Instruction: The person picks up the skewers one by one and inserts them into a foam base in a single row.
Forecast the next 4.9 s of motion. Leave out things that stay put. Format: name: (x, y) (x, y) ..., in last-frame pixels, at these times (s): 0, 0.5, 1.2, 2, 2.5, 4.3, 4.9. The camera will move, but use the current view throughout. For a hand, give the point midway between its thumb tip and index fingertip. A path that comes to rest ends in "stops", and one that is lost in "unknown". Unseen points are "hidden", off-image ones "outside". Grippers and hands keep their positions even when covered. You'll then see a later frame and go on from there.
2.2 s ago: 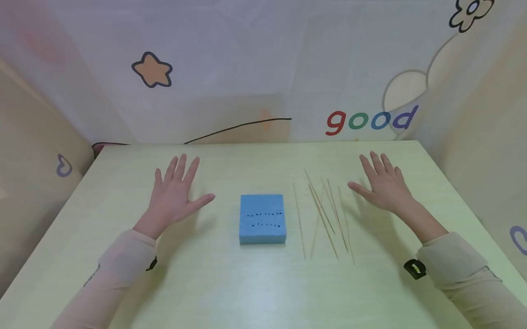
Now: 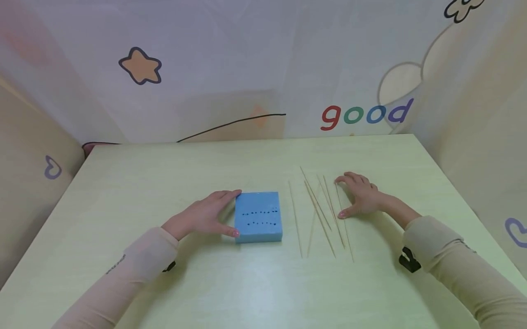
thin bamboo skewer: (344, 221) (347, 221) (353, 217) (327, 160) (298, 159) (242, 181) (242, 183)
right hand: (334, 195) (339, 190) (341, 168) (322, 150) (299, 145) (241, 169) (240, 173)

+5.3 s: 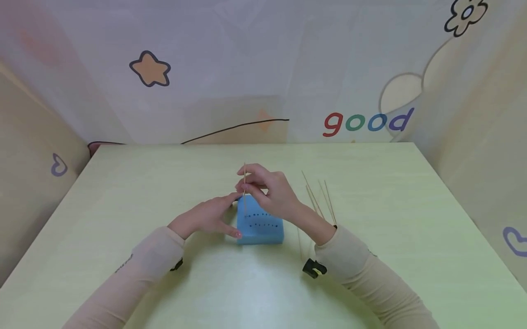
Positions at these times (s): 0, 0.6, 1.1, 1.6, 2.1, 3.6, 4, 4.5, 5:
thin bamboo skewer: (333, 210) (333, 210) (333, 210) (333, 210) (333, 210) (333, 210) (336, 216) (341, 218) (350, 219)
right hand: (246, 180) (246, 181) (263, 181) (294, 181) (314, 183) (326, 191) (325, 192) (330, 190) (340, 182)

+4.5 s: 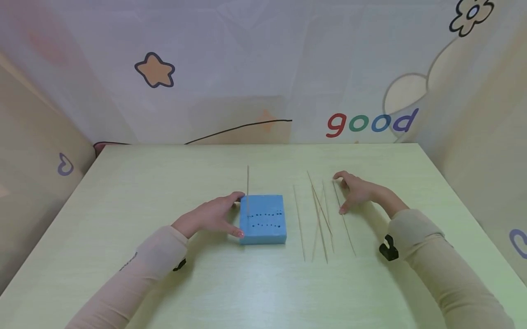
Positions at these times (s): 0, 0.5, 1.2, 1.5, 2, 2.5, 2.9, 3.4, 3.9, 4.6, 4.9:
thin bamboo skewer: (343, 218) (351, 218) (351, 204) (347, 187) (329, 178) (301, 173) (280, 176) (262, 185) (256, 188) stops
right hand: (333, 191) (343, 183) (346, 170) (342, 166) (329, 157) (301, 160) (281, 167) (263, 174) (258, 178) stops

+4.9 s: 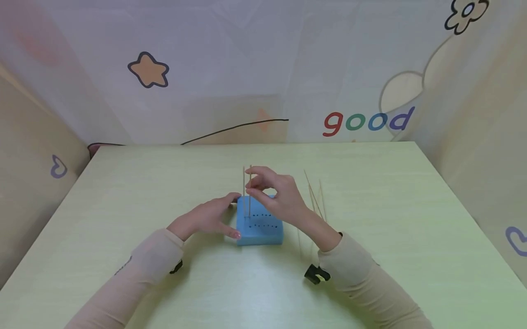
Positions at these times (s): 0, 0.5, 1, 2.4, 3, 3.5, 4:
thin bamboo skewer: (325, 213) (325, 213) (325, 213) (325, 213) (325, 216) (336, 212) (337, 172)
right hand: (252, 181) (275, 180) (296, 186) (318, 190) (319, 190) (332, 174) (333, 154)

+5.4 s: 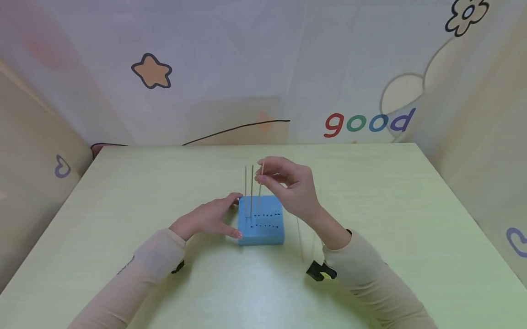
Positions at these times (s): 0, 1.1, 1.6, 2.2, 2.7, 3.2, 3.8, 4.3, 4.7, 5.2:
right hand: (262, 172) (258, 180) (267, 183) (298, 183) (313, 185) (313, 180) (307, 179) stops

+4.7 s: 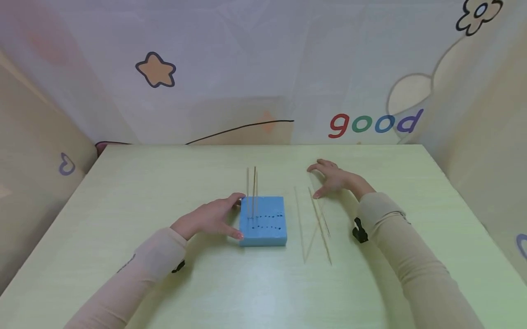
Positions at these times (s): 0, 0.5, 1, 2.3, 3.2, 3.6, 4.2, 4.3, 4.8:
thin bamboo skewer: (319, 204) (320, 204) (323, 204) (310, 182) (285, 174) (270, 185) (263, 193) stops
right hand: (310, 182) (312, 179) (318, 167) (307, 157) (285, 168) (272, 176) (266, 178) stops

